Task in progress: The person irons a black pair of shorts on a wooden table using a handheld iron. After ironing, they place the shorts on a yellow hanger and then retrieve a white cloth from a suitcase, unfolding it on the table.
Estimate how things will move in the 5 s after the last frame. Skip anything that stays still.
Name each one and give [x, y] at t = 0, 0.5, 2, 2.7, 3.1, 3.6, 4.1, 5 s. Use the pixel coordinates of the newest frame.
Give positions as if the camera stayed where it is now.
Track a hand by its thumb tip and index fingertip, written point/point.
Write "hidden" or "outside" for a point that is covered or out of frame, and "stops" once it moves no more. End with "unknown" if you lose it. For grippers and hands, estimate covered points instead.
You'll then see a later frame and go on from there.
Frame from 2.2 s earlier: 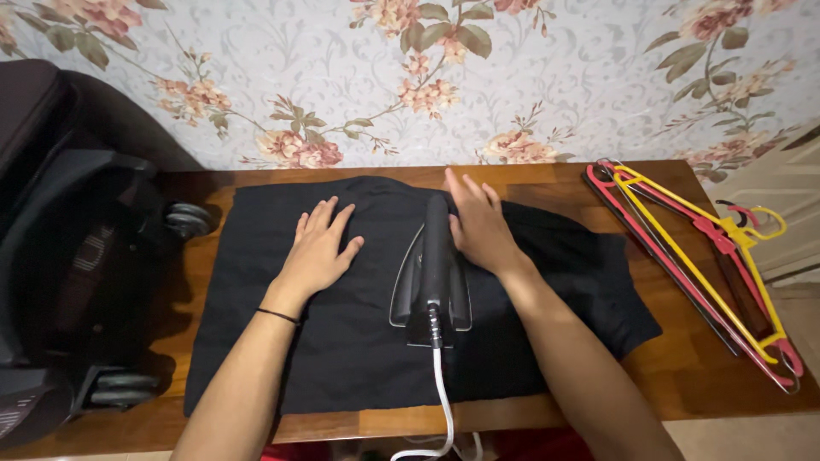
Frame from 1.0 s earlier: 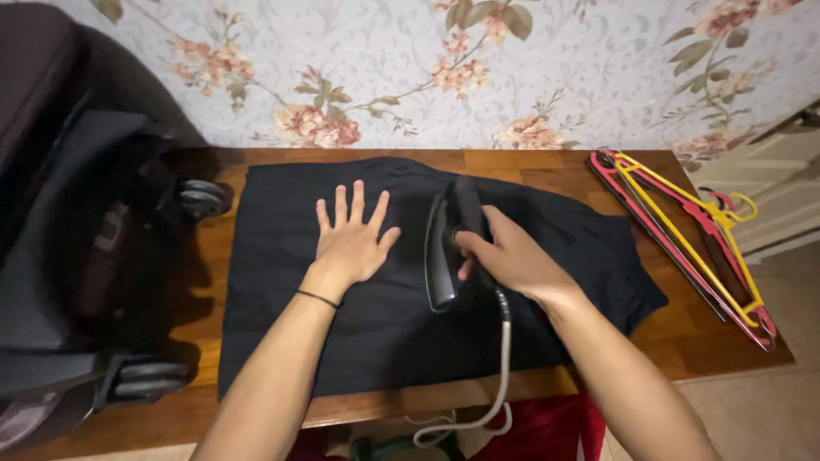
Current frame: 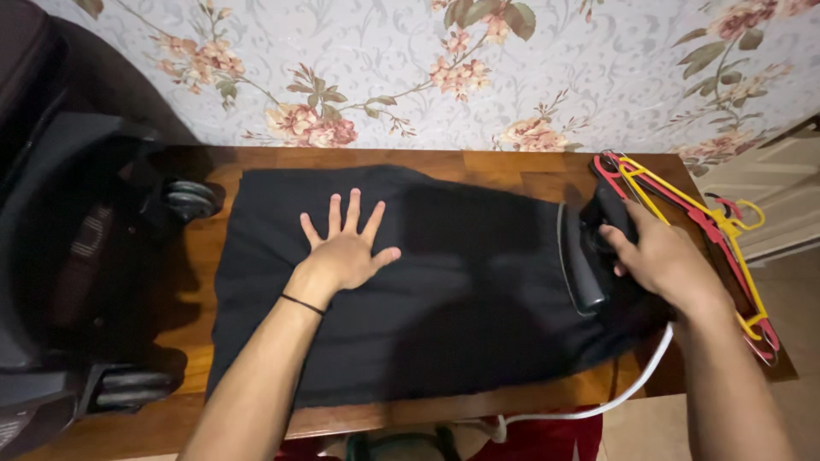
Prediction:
black clothes iron with white cord: [600, 250] [530, 224] [527, 308] [634, 294] [635, 267] [540, 240] [601, 252] [432, 313]
left hand: [398, 254]/[379, 204] [400, 265]/[379, 208] [394, 242]/[372, 195] [394, 241]/[373, 193] [394, 239]/[371, 191] [392, 242]/[368, 192] [392, 240]/[371, 191] [376, 222]/[366, 187]
right hand: [604, 232]/[619, 209] [530, 202]/[532, 172] [529, 293]/[539, 245] [640, 273]/[661, 234] [643, 239]/[659, 205] [540, 213]/[545, 177] [605, 222]/[624, 188] [433, 300]/[432, 241]

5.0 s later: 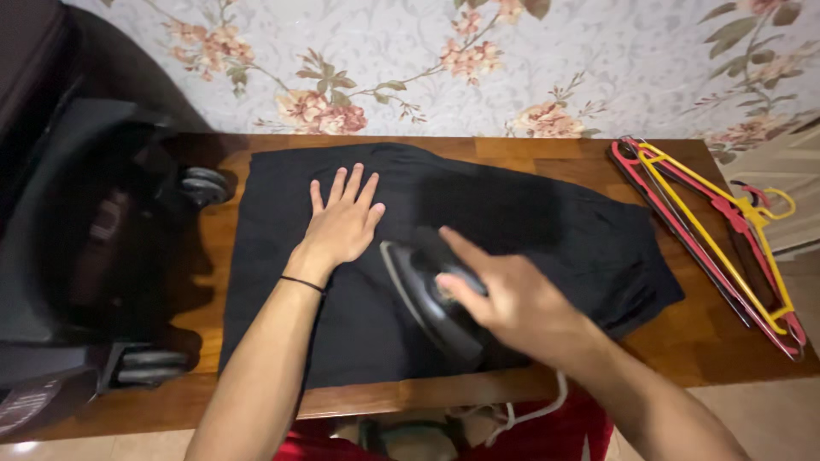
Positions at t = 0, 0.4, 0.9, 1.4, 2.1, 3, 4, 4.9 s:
black clothes iron with white cord: [437, 295] [523, 280] [514, 262] [435, 269] [424, 265] [334, 285] [295, 276] [379, 211]
left hand: [383, 210]/[375, 175] [391, 216]/[374, 176] [397, 205]/[385, 168] [393, 198]/[387, 166] [432, 234]/[414, 178] [338, 277]/[324, 206] [292, 255]/[283, 198] [384, 181]/[384, 139]
right hand: [439, 281]/[439, 224] [529, 260]/[540, 216] [521, 250]/[524, 199] [444, 247]/[446, 199] [451, 191]/[449, 180] [452, 199]/[451, 188] [451, 199]/[450, 190] [462, 183]/[457, 168]

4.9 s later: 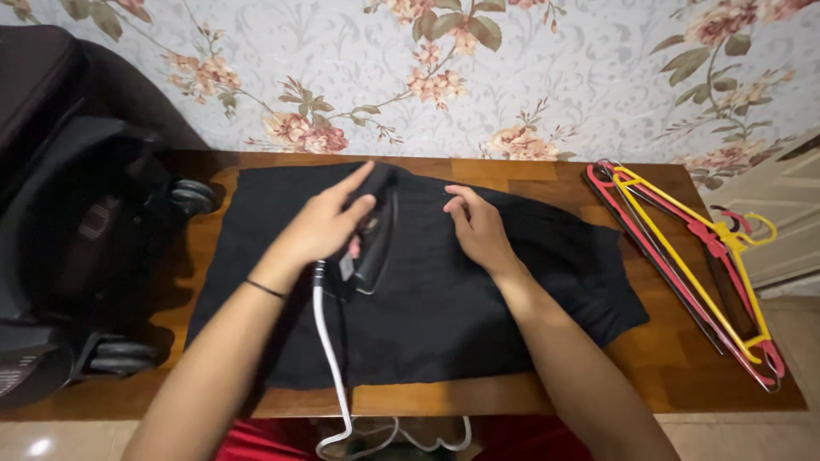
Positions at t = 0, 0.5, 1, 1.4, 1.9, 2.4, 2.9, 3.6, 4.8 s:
black clothes iron with white cord: [369, 233] [324, 212] [404, 213] [290, 206] [272, 213] [274, 208] [314, 209] [359, 204] [399, 207]
left hand: [372, 204]/[373, 164] [329, 192]/[332, 151] [412, 178]/[414, 145] [286, 170]/[283, 136] [259, 190]/[254, 146] [261, 182]/[261, 142] [313, 190]/[313, 135] [362, 178]/[363, 139] [412, 183]/[414, 135]
right hand: [455, 203]/[451, 188] [446, 219]/[445, 199] [447, 213]/[453, 191] [446, 210]/[451, 189] [445, 212]/[454, 182] [446, 215]/[450, 195] [449, 216]/[457, 198] [472, 185]/[482, 171] [481, 181]/[484, 172]

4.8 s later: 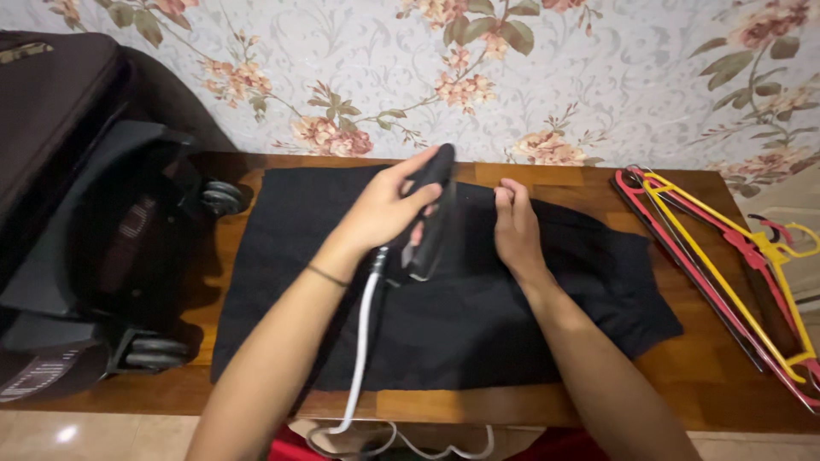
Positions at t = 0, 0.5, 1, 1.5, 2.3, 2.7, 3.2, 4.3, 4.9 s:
black clothes iron with white cord: [424, 218] [377, 219] [304, 216] [306, 215] [356, 207] [448, 224] [323, 217] [371, 221] [293, 222]
left hand: [437, 195]/[439, 147] [380, 195]/[377, 156] [301, 185]/[290, 151] [299, 185]/[291, 149] [352, 186]/[349, 139] [457, 197]/[457, 159] [322, 190]/[316, 154] [370, 195]/[367, 156] [295, 191]/[287, 155]
right hand: [502, 192]/[505, 183] [499, 196]/[506, 185] [482, 208]/[496, 187] [471, 220]/[486, 192] [468, 236]/[471, 210] [473, 226]/[495, 188] [469, 230]/[490, 193] [477, 230]/[495, 193] [477, 227]/[494, 191]

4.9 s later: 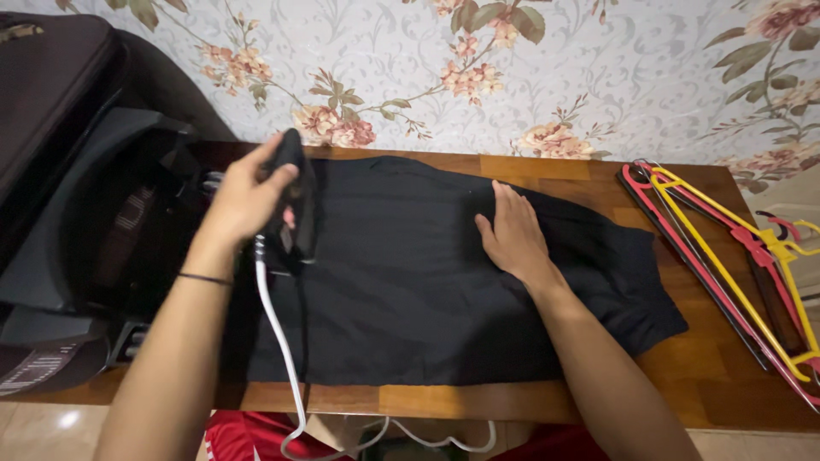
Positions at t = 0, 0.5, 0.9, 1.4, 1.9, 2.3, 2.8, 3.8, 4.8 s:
black clothes iron with white cord: [292, 202] [434, 282] [323, 293] [386, 324] [472, 269] [496, 219] [488, 205] [779, 272] [716, 284]
black shorts: [429, 275] [429, 275] [429, 275] [429, 275] [429, 275] [429, 275] [429, 275] [417, 255] [399, 232]
left hand: [295, 170]/[289, 133] [441, 262]/[445, 213] [314, 274]/[310, 226] [384, 310]/[391, 252] [462, 270]/[465, 207] [506, 261]/[510, 197] [506, 267]/[507, 219] [421, 244]/[416, 201] [510, 303]/[528, 285]
right hand: [479, 216]/[497, 180] [509, 190]/[511, 176] [505, 195]/[513, 181] [497, 199]/[503, 187] [532, 202]/[510, 227] [518, 212]/[528, 227] [513, 219]/[509, 209] outside/[809, 330] outside/[740, 308]

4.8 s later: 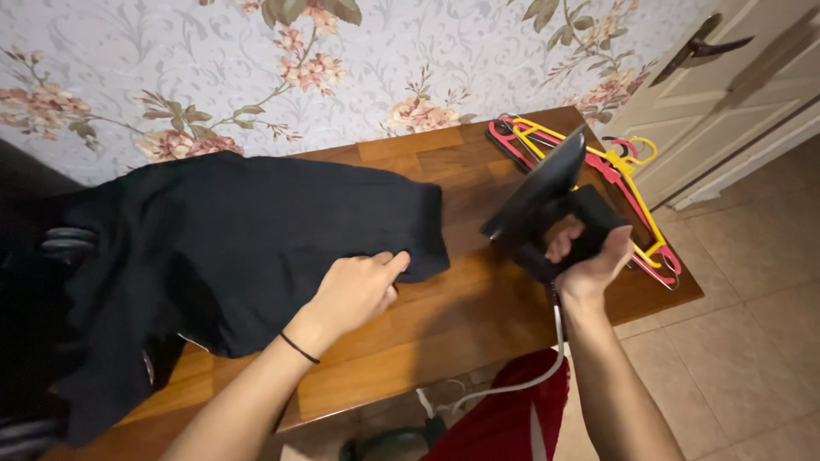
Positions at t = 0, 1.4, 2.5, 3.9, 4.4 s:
black clothes iron with white cord: [553, 215] [525, 222] [518, 232] [541, 270] [541, 294]
black shorts: [224, 256] [238, 253] [234, 260] [238, 244] [238, 244]
left hand: [389, 286]/[400, 263] [409, 283]/[393, 265] [419, 290]/[403, 279] [522, 337]/[527, 306] [443, 157]/[438, 189]
right hand: [635, 236]/[578, 230] [577, 222]/[554, 227] [537, 274]/[531, 257] [529, 329]/[534, 309] [616, 261]/[661, 218]

